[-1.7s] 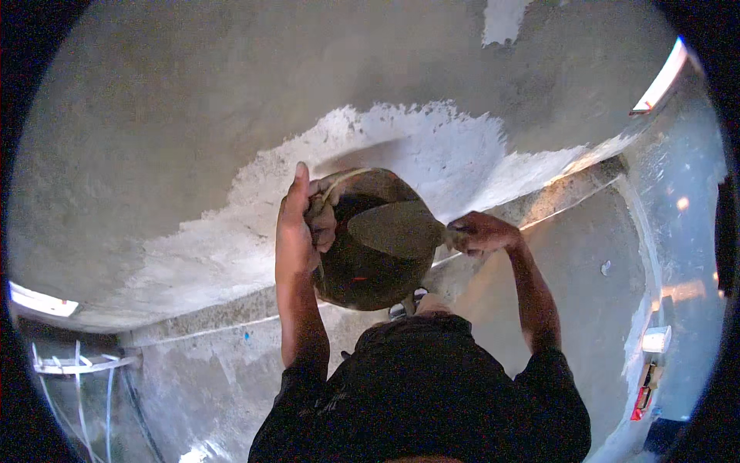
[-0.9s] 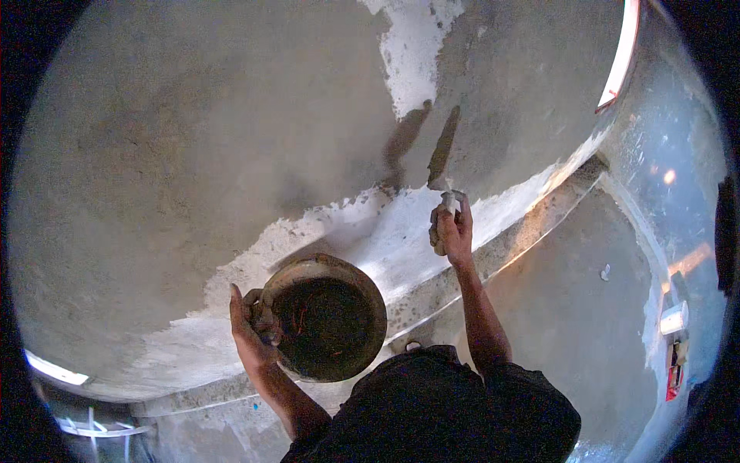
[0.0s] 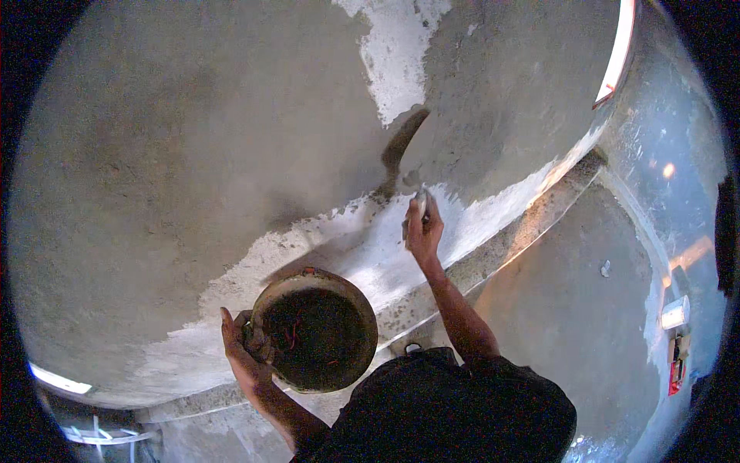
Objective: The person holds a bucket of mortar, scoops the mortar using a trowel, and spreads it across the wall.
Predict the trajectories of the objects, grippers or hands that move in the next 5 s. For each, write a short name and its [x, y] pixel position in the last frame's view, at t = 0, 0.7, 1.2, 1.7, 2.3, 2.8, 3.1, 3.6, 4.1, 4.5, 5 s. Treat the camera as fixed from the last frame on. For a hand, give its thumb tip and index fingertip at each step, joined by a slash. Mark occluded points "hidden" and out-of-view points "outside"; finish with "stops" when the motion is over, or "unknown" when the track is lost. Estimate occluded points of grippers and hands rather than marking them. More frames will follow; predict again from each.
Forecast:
dark mortar bucket: [314, 330] [324, 331] [321, 332] [318, 335] [320, 335] [325, 340] [325, 339] [325, 341] stops
pointed masonry trowel: [417, 164] [435, 163] [406, 173] [380, 187] [381, 187] [348, 205] [412, 163] [397, 174] [338, 202] [403, 147] [370, 184]
left hand: [216, 313]/[252, 318] [226, 306]/[262, 316] [226, 311]/[260, 316] [227, 314]/[259, 318] [228, 312]/[257, 317] [231, 316]/[261, 321] [236, 317]/[267, 326] [239, 322]/[269, 326] [242, 319]/[274, 324] [241, 325]/[273, 329] [242, 323]/[275, 318]
right hand: [411, 205]/[413, 197] [426, 196]/[426, 191] [399, 214]/[405, 203] [384, 225]/[388, 212] [385, 227]/[389, 213] [363, 236]/[368, 221] [404, 203]/[405, 195] [398, 215]/[398, 206] [360, 236]/[361, 223] [403, 188]/[407, 180] [380, 221]/[380, 216]

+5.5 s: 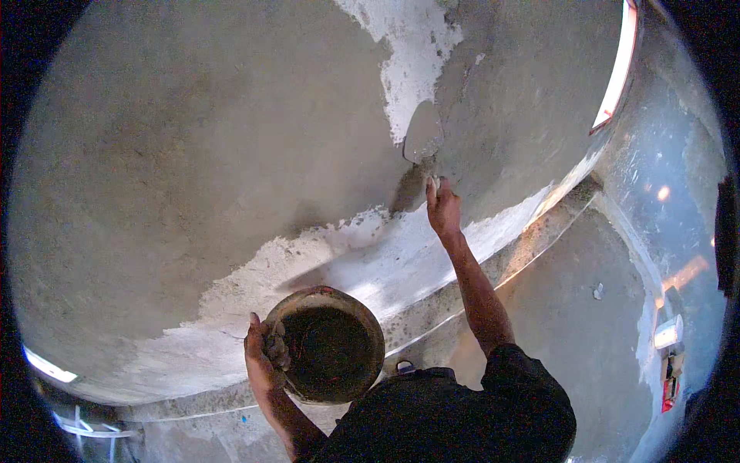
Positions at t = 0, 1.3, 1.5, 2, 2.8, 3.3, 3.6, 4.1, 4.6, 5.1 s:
dark mortar bucket: [325, 345] [319, 368] [315, 367] [323, 361] [352, 321] [373, 301] [367, 310] [345, 321] [314, 324] [323, 338]
pointed masonry trowel: [425, 146] [354, 345] [342, 342] [359, 353] [398, 306] [456, 203] [456, 195] [446, 187] [428, 185] [398, 171]
left hand: [249, 318]/[278, 327] [282, 319]/[292, 338] [286, 314]/[291, 333] [303, 292]/[309, 304] [319, 261]/[314, 288] [329, 271]/[321, 273] [308, 269]/[296, 263] [275, 269]/[259, 276] [219, 231]/[212, 263] [217, 247]/[212, 278]
right hand: [432, 182]/[439, 177] [370, 334]/[367, 323] [356, 337]/[359, 334] [371, 344]/[374, 332] [445, 331]/[437, 313] [468, 249]/[457, 244] [460, 236]/[446, 228] [448, 233]/[444, 222] [436, 227]/[430, 214] [405, 218]/[416, 201]

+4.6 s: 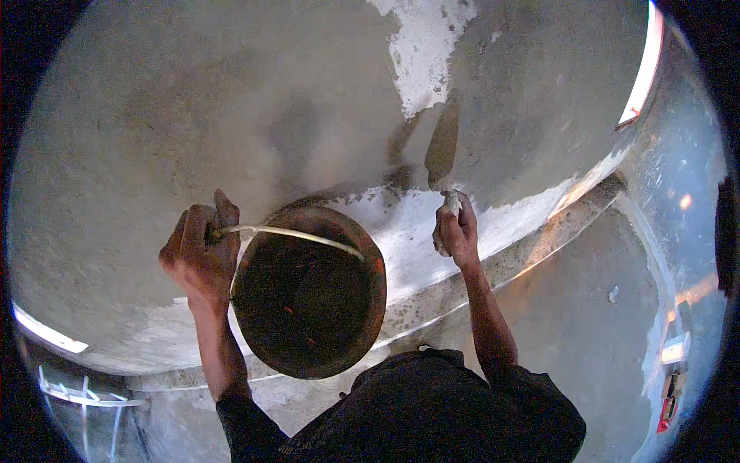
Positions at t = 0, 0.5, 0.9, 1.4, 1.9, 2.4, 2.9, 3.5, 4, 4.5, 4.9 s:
dark mortar bucket: [310, 293] [317, 308] [312, 297] [313, 290] [311, 300] [303, 307] [305, 306] [308, 304] [310, 308] [319, 309] [315, 321]
pointed masonry trowel: [444, 162] [415, 147] [421, 166] [405, 172] [372, 194] [391, 162] [459, 126] [434, 136] [391, 187] [401, 216] [367, 294]
left hand: [222, 195]/[213, 225] [219, 210]/[211, 240] [212, 211]/[202, 222] [213, 216]/[203, 209] [208, 236]/[201, 230] [200, 250]/[195, 246] [204, 254]/[198, 246] [211, 254]/[205, 246] [219, 257]/[215, 251] [273, 291]/[278, 289] [256, 280]/[270, 283]
right hand: [449, 206]/[445, 193] [419, 195]/[432, 178] [423, 207]/[431, 195] [417, 211]/[420, 197] [398, 229]/[401, 212] [403, 201]/[407, 191] [454, 168]/[448, 178] [438, 180]/[439, 176] [408, 225]/[413, 217] [444, 253]/[444, 236] [437, 294]/[416, 273]

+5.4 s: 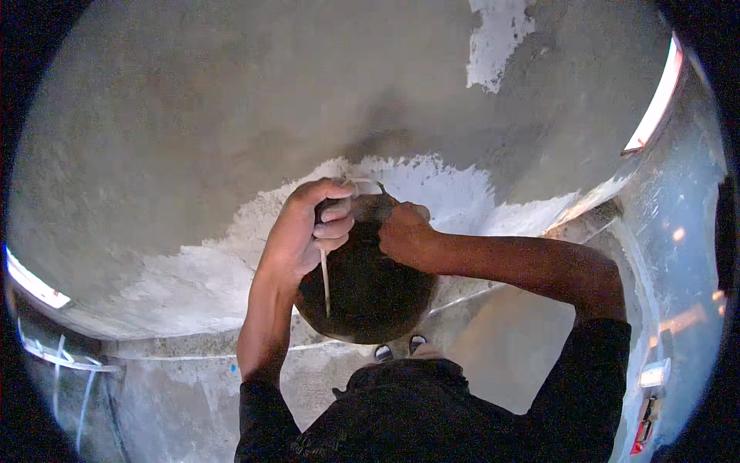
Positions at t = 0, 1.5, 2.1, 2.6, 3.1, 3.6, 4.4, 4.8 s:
dark mortar bucket: [364, 271] [362, 261] [400, 236] [438, 239] [412, 240] [374, 242] [383, 241] [377, 246]
pointed masonry trowel: [372, 237] [366, 286] [474, 223] [500, 141] [479, 131] [443, 125] [480, 131] [434, 131]
left hand: [347, 188]/[333, 203] [359, 170]/[362, 191] [341, 157]/[357, 184] [347, 161]/[371, 189] [305, 165]/[338, 191] [261, 177]/[289, 199] [276, 175]/[299, 201] [271, 176]/[297, 196]
right hand: [402, 247]/[407, 246] [399, 277]/[400, 258] [505, 255]/[496, 245] [504, 181]/[497, 177] [470, 168]/[475, 160] [445, 166]/[449, 160] [473, 169]/[472, 168] [441, 175]/[442, 168]

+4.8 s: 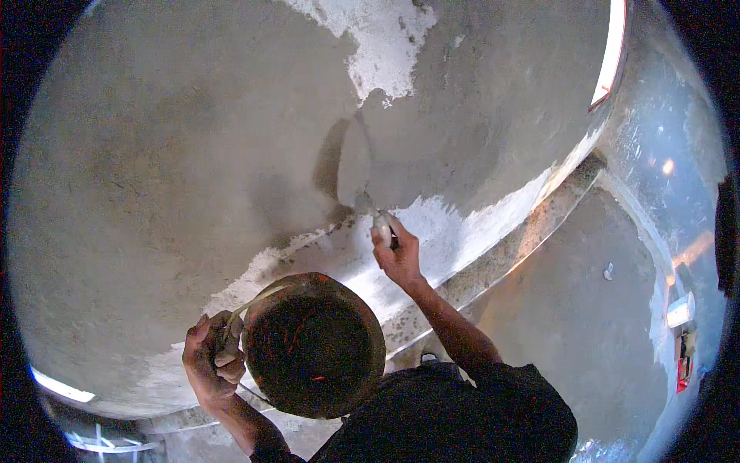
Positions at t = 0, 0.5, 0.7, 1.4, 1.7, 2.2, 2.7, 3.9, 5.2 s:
dark mortar bucket: [312, 345] [306, 351] [303, 356] [302, 354] [303, 354] [304, 352] [303, 353] [308, 370] [309, 365]
pointed masonry trowel: [358, 181] [341, 177] [365, 174] [379, 171] [351, 180] [392, 141] [392, 153] [356, 175] [344, 172]
left hand: [197, 312]/[225, 321] [191, 324]/[222, 334] [188, 326]/[220, 335] [190, 323]/[221, 336] [193, 324]/[223, 336] [194, 326]/[223, 334] [196, 326]/[227, 337] [198, 340]/[231, 347] [201, 340]/[232, 346]
right hand: [377, 229]/[379, 219] [363, 226]/[366, 214] [375, 228]/[376, 215] [383, 224]/[382, 215] [365, 227]/[367, 220] [390, 196]/[399, 182] [393, 202]/[391, 200] [369, 222]/[367, 215] [362, 216]/[361, 218]

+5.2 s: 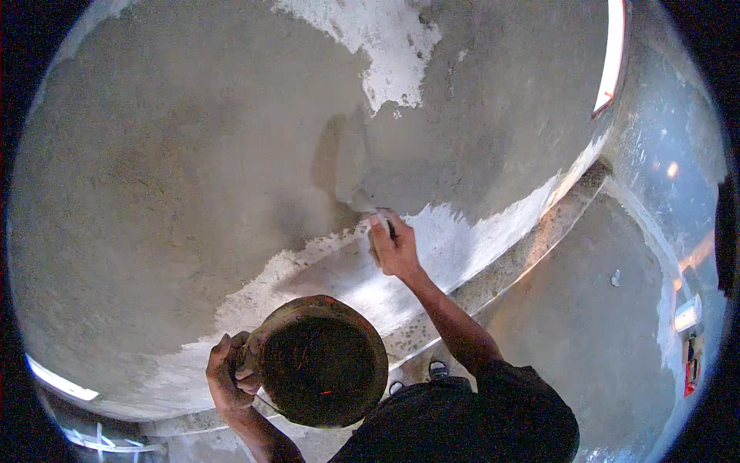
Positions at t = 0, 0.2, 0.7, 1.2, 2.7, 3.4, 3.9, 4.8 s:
dark mortar bucket: [321, 360] [322, 359] [327, 357] [307, 351] [271, 371] [274, 387] [308, 353] [344, 333]
pointed masonry trowel: [356, 179] [409, 161] [354, 175] [353, 284] [295, 321] [295, 368] [367, 323] [411, 158]
left hand: [217, 334]/[247, 340] [218, 333]/[249, 338] [225, 330]/[254, 335] [230, 310]/[257, 322] [237, 300]/[251, 312] [233, 312]/[225, 332] [245, 286]/[265, 310] [239, 294]/[270, 310]
right hand: [374, 221]/[372, 223] [411, 201]/[408, 207] [377, 215]/[381, 222] [420, 268]/[412, 248] [284, 310]/[266, 303] [308, 363]/[312, 353] [428, 329]/[410, 312] [428, 203]/[432, 190]

